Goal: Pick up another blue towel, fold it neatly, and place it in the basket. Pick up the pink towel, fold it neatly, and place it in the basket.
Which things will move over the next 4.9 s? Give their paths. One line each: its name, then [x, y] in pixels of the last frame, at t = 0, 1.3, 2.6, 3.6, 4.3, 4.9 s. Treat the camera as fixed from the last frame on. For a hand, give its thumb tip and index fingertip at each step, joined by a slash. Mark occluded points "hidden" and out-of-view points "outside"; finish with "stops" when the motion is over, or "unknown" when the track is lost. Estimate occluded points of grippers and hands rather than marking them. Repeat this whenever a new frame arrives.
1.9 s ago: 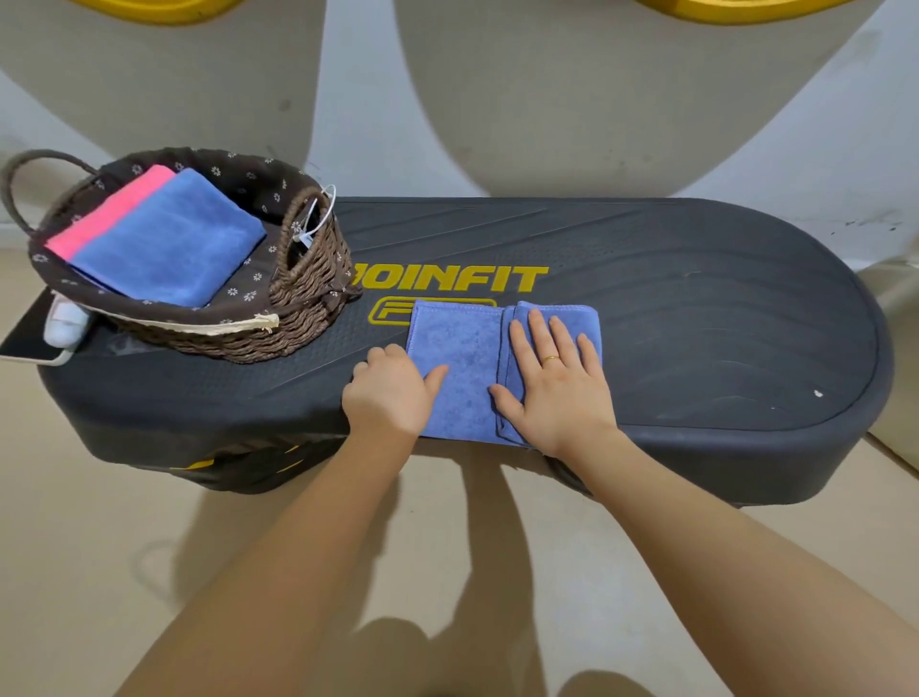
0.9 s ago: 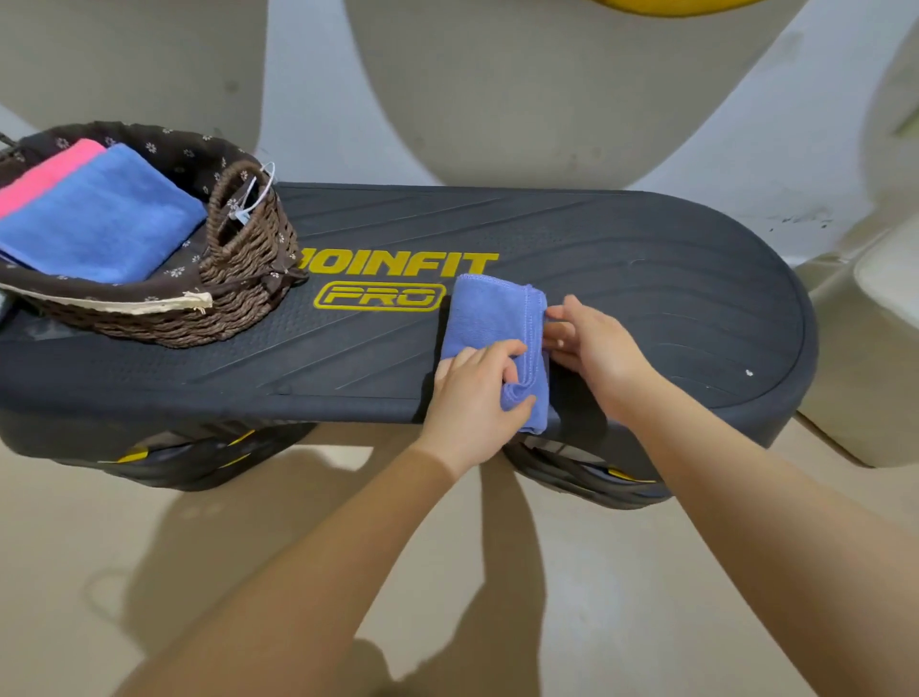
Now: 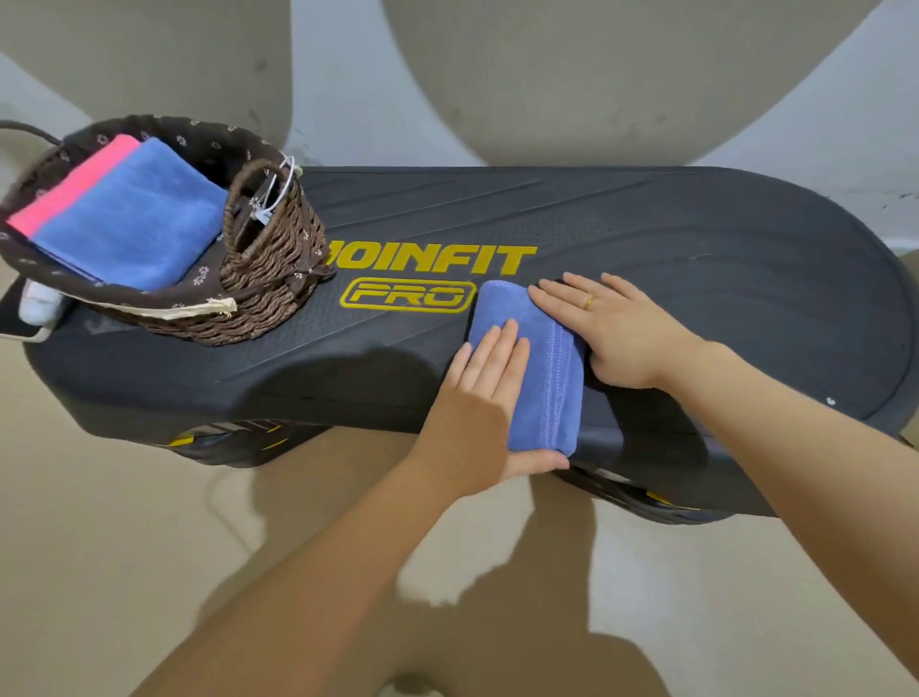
blue towel: [528, 368] [363, 230] [200, 235] [186, 221] stops
left hand: [565, 457]/[516, 354] [166, 194]/[283, 187] [118, 225]/[89, 210] [202, 80]/[222, 107] unknown
right hand: [583, 336]/[530, 281] [319, 145]/[302, 155] [196, 176]/[224, 165] [313, 42]/[320, 70] unknown

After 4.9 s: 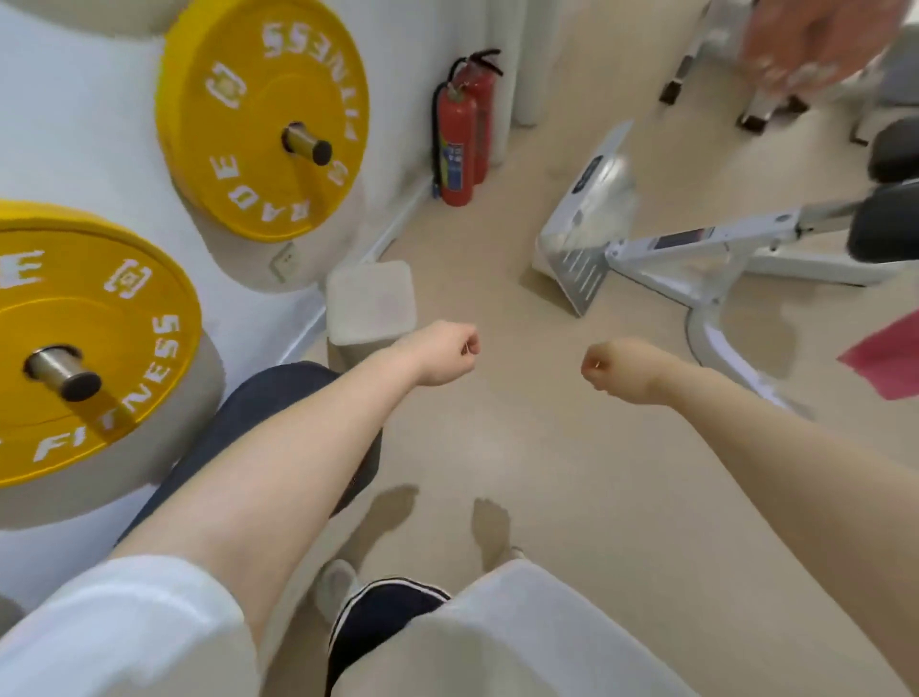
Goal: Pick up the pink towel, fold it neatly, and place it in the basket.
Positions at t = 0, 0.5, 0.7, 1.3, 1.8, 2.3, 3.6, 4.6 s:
pink towel: [887, 356] [887, 356] [887, 356] [887, 356] [903, 366] outside [475, 563] [216, 518]
left hand: [472, 351]/[475, 351] [761, 191]/[759, 200] [849, 155]/[843, 166] outside outside outside [501, 624]/[508, 617] [20, 635]/[44, 619]
right hand: [591, 365]/[583, 371] [829, 254]/[811, 269] outside/[893, 236] outside outside outside [536, 529]/[557, 526] [182, 464]/[189, 452]

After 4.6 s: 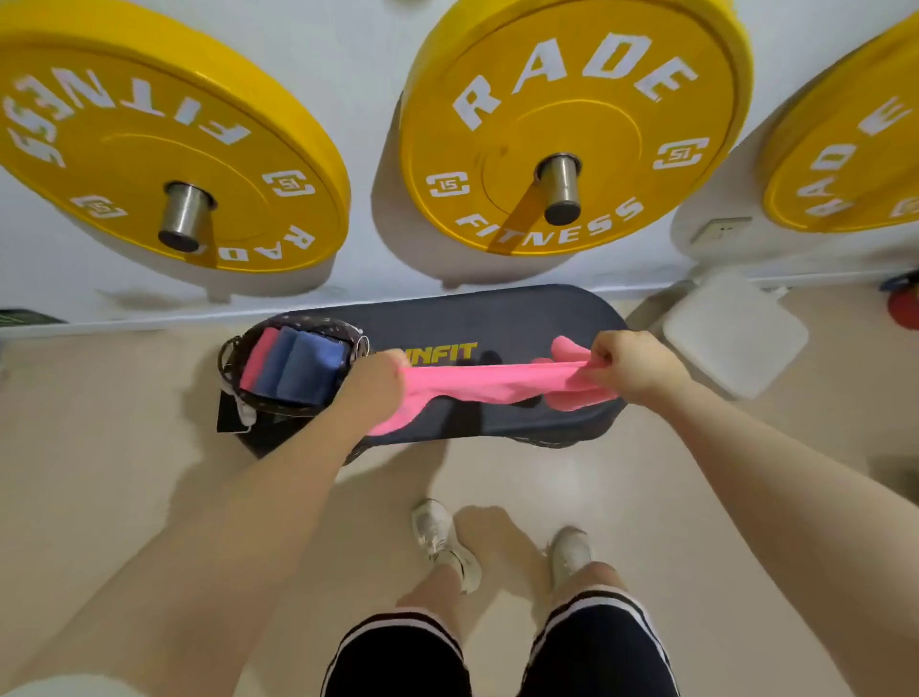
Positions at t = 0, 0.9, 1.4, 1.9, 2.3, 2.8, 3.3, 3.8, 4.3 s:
pink towel: [488, 384] [489, 391] [486, 371] [497, 374] [495, 376] [485, 380] [464, 376] [470, 378] [481, 373]
left hand: [393, 367]/[408, 370] [419, 332]/[420, 328] [430, 337]/[417, 314] [404, 395]/[395, 389] [412, 387]/[407, 398] [373, 417]/[375, 408] [511, 360]/[511, 355] [549, 329]/[544, 325] [554, 320]/[559, 316]
right hand: [583, 369]/[599, 367] [541, 339]/[542, 338] [521, 322]/[522, 307] [404, 377]/[399, 361] [410, 332]/[416, 337] [418, 351]/[404, 335] [561, 331]/[561, 317] [565, 333]/[566, 340] [590, 321]/[593, 316]

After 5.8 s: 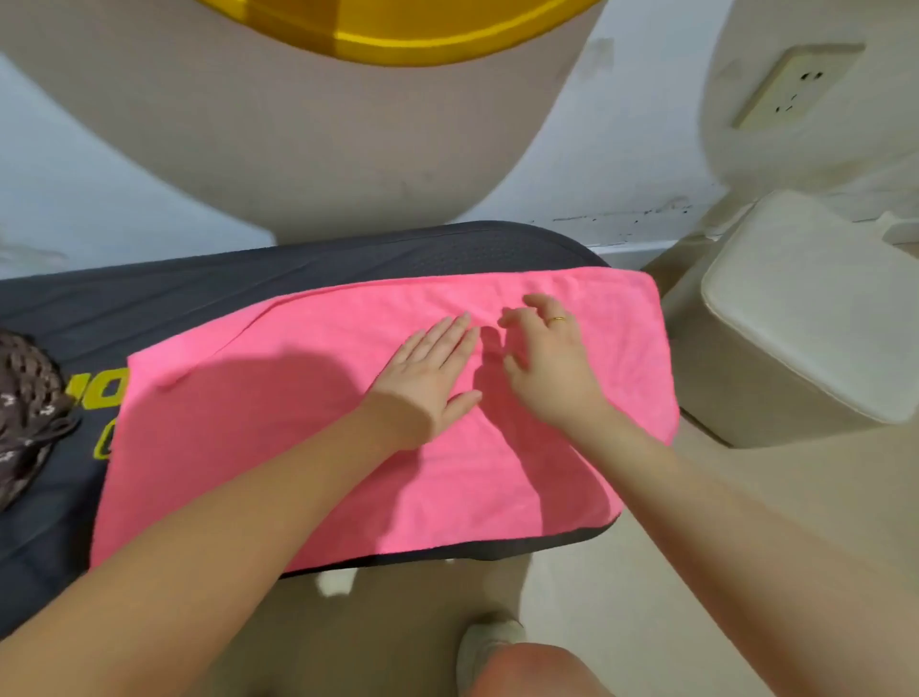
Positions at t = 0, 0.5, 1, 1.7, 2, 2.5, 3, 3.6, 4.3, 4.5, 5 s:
pink towel: [395, 417] [380, 417] [352, 440] [168, 449] [267, 440] [380, 406] [402, 412] [396, 416] [396, 410] [385, 370] [374, 368]
left hand: [481, 387]/[475, 319] [132, 452]/[90, 431] [122, 480]/[109, 501] outside [115, 461]/[63, 474] [467, 447]/[474, 449] [365, 309]/[381, 288] [311, 282]/[311, 287] [265, 268]/[259, 275] [233, 223]/[241, 231] [263, 400]/[265, 409]
right hand: [506, 345]/[505, 322] [142, 389]/[137, 361] [171, 309]/[170, 306] outside [191, 213]/[150, 221] [521, 268]/[504, 275] [518, 279]/[509, 279] [497, 264]/[504, 260] [477, 272]/[486, 267] [490, 229]/[496, 232] [508, 359]/[508, 358]

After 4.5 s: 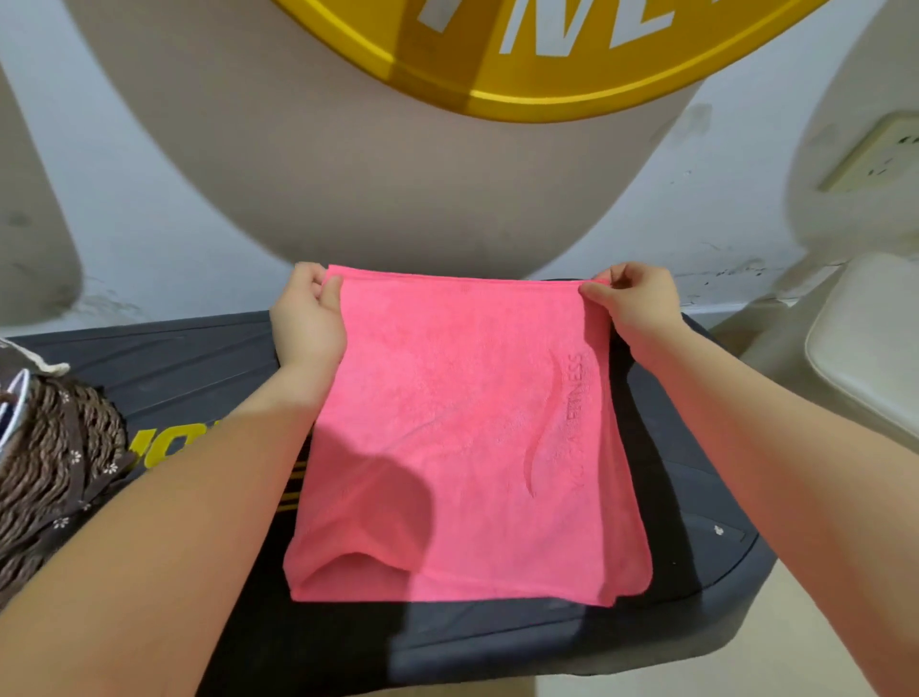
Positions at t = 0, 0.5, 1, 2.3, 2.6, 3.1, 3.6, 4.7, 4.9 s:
pink towel: [468, 431] [468, 430] [459, 430] [455, 441] [434, 452] [424, 514] [447, 448] [443, 436] [449, 437]
left hand: [326, 274]/[331, 282] [354, 463]/[348, 472] [310, 532]/[323, 494] [300, 576]/[327, 556] [293, 512]/[317, 493] [265, 595]/[273, 582] [316, 376]/[317, 391] [403, 433]/[380, 354] [402, 456]/[363, 356]
right hand: [582, 285]/[593, 287] [616, 424]/[612, 423] [591, 499]/[611, 475] [627, 544]/[624, 536] [623, 498]/[625, 497] [621, 526]/[602, 539] [572, 373]/[574, 399] [420, 415]/[437, 359] [504, 397]/[526, 346]

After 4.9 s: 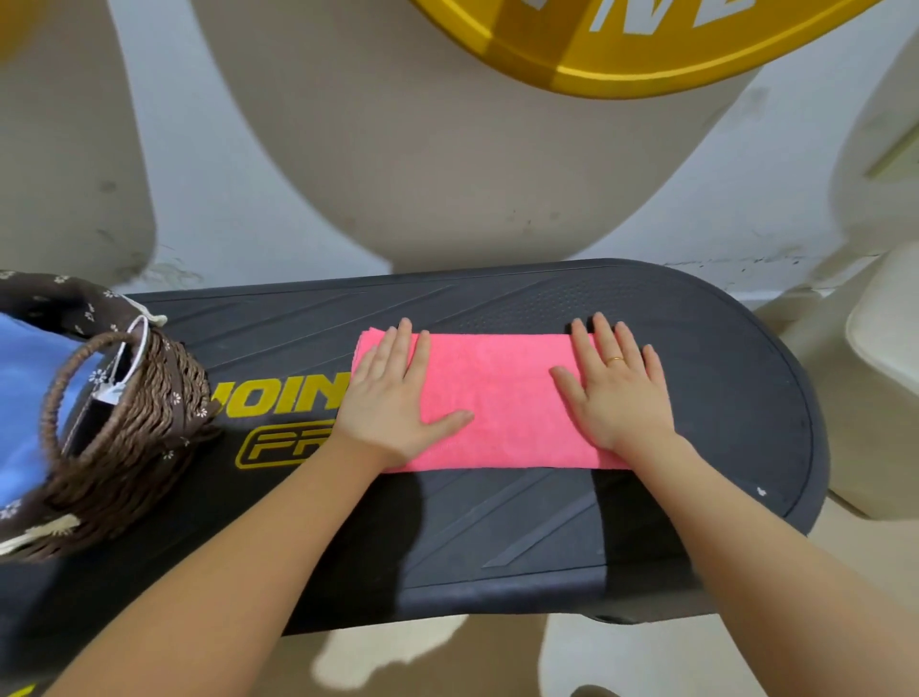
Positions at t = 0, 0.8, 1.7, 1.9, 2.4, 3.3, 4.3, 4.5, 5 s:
pink towel: [505, 400] [494, 396] [488, 399] [467, 396] [451, 397] [453, 395] [507, 388] [512, 380] [506, 385]
left hand: [468, 411]/[425, 323] [605, 423]/[580, 339] [587, 430]/[574, 347] [512, 367]/[515, 325] [468, 384]/[493, 376] [400, 368]/[376, 354] [566, 427]/[491, 387] [566, 442]/[486, 391] [558, 458]/[512, 377]
right hand: [557, 364]/[577, 319] [595, 388]/[609, 406] [595, 401]/[588, 380] [524, 372]/[534, 352] [479, 364]/[490, 332] [456, 399]/[478, 368] [519, 336]/[550, 312] [571, 324]/[525, 314] [558, 377]/[496, 341]

